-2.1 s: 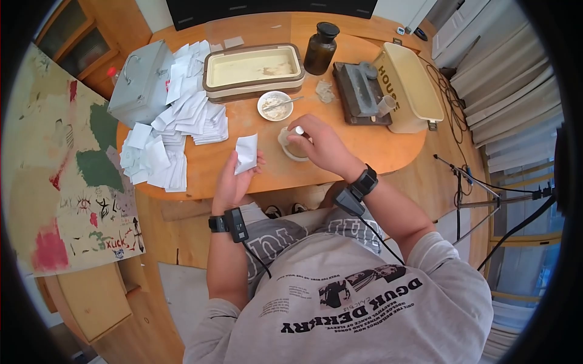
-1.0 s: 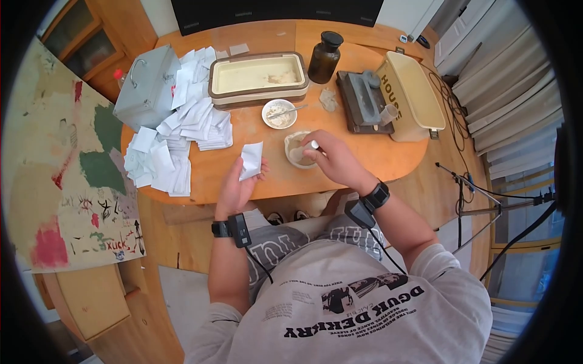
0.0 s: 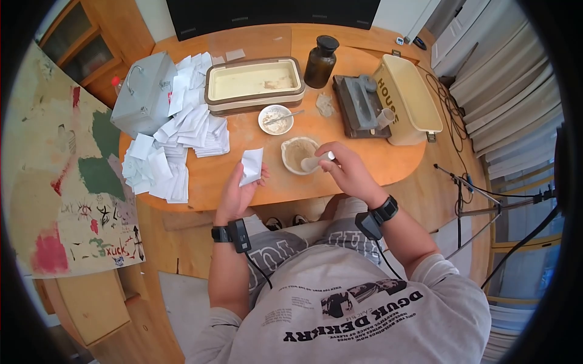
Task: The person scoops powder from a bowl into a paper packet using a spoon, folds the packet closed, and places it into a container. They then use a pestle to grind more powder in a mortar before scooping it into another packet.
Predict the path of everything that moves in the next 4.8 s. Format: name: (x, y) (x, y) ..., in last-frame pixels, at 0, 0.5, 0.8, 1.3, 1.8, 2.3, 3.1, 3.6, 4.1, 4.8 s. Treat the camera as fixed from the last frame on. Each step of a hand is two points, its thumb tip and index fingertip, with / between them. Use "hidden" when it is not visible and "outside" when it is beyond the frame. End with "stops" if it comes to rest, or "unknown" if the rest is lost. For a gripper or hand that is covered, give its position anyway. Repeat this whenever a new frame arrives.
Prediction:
white ceramic pestle: (318, 160) (315, 159) (320, 156) (320, 136) (305, 137) (312, 143) (306, 129) (301, 139) (315, 145) (315, 152)
right hand: (320, 162)/(320, 155) (317, 163)/(317, 155) (321, 158)/(323, 152) (323, 134)/(325, 132) (306, 134)/(310, 132) (311, 143)/(313, 139) (306, 128)/(309, 125) (300, 138)/(303, 133) (316, 146)/(318, 141) (312, 153)/(314, 146)

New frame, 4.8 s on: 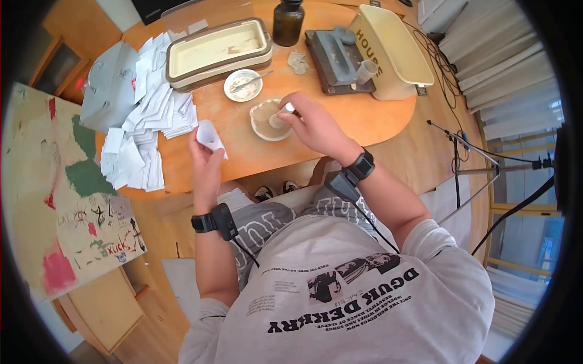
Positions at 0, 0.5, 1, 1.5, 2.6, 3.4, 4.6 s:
white paper packet: (210, 137) (221, 135) (222, 135) (221, 134) (222, 134) (231, 135) (219, 142)
white ceramic pestle: (282, 115) (274, 118) (270, 115) (272, 105) (271, 109) (275, 104) (278, 107)
left hand: (220, 150)/(201, 125) (229, 152)/(211, 125) (232, 152)/(215, 125) (230, 151)/(212, 125) (231, 151)/(216, 122) (236, 152)/(221, 122) (227, 149)/(217, 129)
right hand: (280, 117)/(282, 109) (273, 118)/(277, 112) (271, 114)/(274, 107) (273, 105)/(275, 100) (271, 110)/(276, 103) (274, 104)/(278, 99) (275, 107)/(278, 103)

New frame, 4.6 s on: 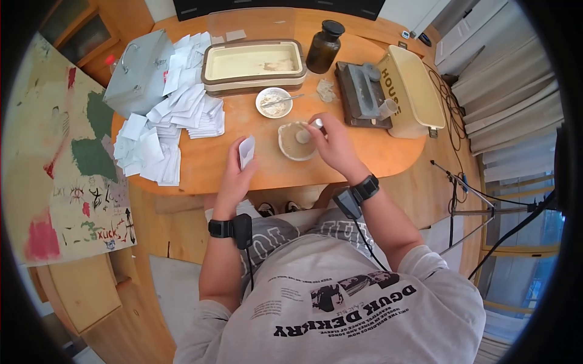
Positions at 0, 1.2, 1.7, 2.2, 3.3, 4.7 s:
white ceramic pestle: (310, 130) (304, 143) (302, 136) (298, 125) (299, 124) (327, 137)
right hand: (307, 130)/(310, 126) (301, 146)/(305, 138) (299, 138)/(303, 130) (298, 127)/(301, 121) (300, 119)/(302, 115) (328, 136)/(330, 133)

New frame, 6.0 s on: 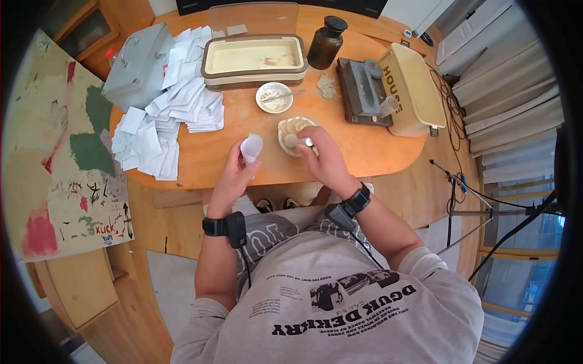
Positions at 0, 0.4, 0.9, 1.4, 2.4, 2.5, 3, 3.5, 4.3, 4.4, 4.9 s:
white paper packet: (251, 148) (253, 148) (254, 149) (255, 149) (256, 150) (256, 150) (258, 153) (260, 156) (259, 170) (253, 171) (253, 139)
white ceramic pestle: (300, 141) (308, 142) (310, 128) (315, 136) (304, 132) (310, 128) (301, 139) (326, 129) (309, 135) (306, 128) (318, 98)
right hand: (300, 147)/(301, 137) (310, 146)/(312, 138) (313, 129)/(315, 123) (314, 137)/(317, 130) (306, 132)/(309, 126) (311, 129)/(313, 123) (303, 142)/(306, 133) (324, 130)/(327, 125) (312, 132)/(313, 127) (306, 128)/(308, 123) (324, 92)/(324, 92)

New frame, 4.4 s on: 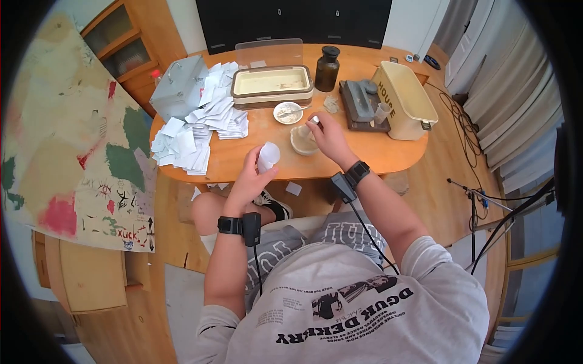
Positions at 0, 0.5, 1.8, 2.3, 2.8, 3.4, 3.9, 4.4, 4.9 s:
white paper packet: (268, 157) (268, 133) (268, 117) (270, 123) (291, 119) (289, 124) (287, 124) (287, 125) (290, 129)
white ceramic pestle: (309, 126) (316, 102) (302, 84) stops
metal spoon: (294, 111) (294, 111) (295, 111) (307, 101) (326, 120) (323, 124) stops
left hand: (276, 169)/(266, 147) (273, 144)/(264, 122) (273, 129)/(262, 106) (275, 134)/(265, 112) (294, 130)/(289, 107) (291, 134)/(285, 112) (289, 135)/(283, 113) (288, 136)/(283, 114) (290, 140)/(287, 118)
right hand: (308, 125)/(311, 122) (319, 96)/(320, 98) (305, 107)/(310, 111) (318, 92)/(315, 97) (336, 110)/(334, 116) (334, 114)/(332, 120) (329, 119)/(331, 125) (330, 119)/(330, 129) (335, 116)/(334, 126)

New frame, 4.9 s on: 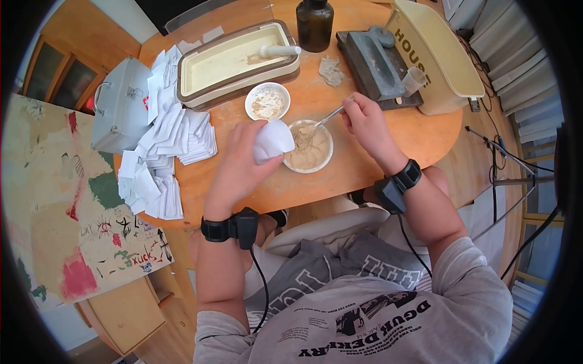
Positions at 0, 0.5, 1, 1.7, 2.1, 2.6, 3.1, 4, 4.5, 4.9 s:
white paper packet: (273, 141) (280, 143) (284, 143) (269, 135) (273, 138) (281, 140) (242, 117) (284, 141) (249, 122) (268, 136)
metal spoon: (324, 121) (320, 118) (310, 123) (321, 129) (327, 122) (308, 124) (323, 128) (319, 116) (324, 127) (320, 131)
left hand: (278, 159)/(264, 123) (285, 160)/(272, 125) (287, 159)/(273, 124) (277, 152)/(258, 119) (278, 154)/(262, 122) (287, 156)/(270, 124) (260, 133)/(239, 106) (289, 158)/(273, 125) (269, 138)/(250, 113) (278, 150)/(259, 119)
right hand: (344, 100)/(343, 116) (345, 94)/(343, 112) (334, 117)/(336, 119) (336, 110)/(339, 118) (346, 99)/(346, 112) (334, 116)/(339, 119) (336, 112)/(342, 117) (342, 101)/(347, 112) (340, 114)/(346, 118) (336, 113)/(337, 122)

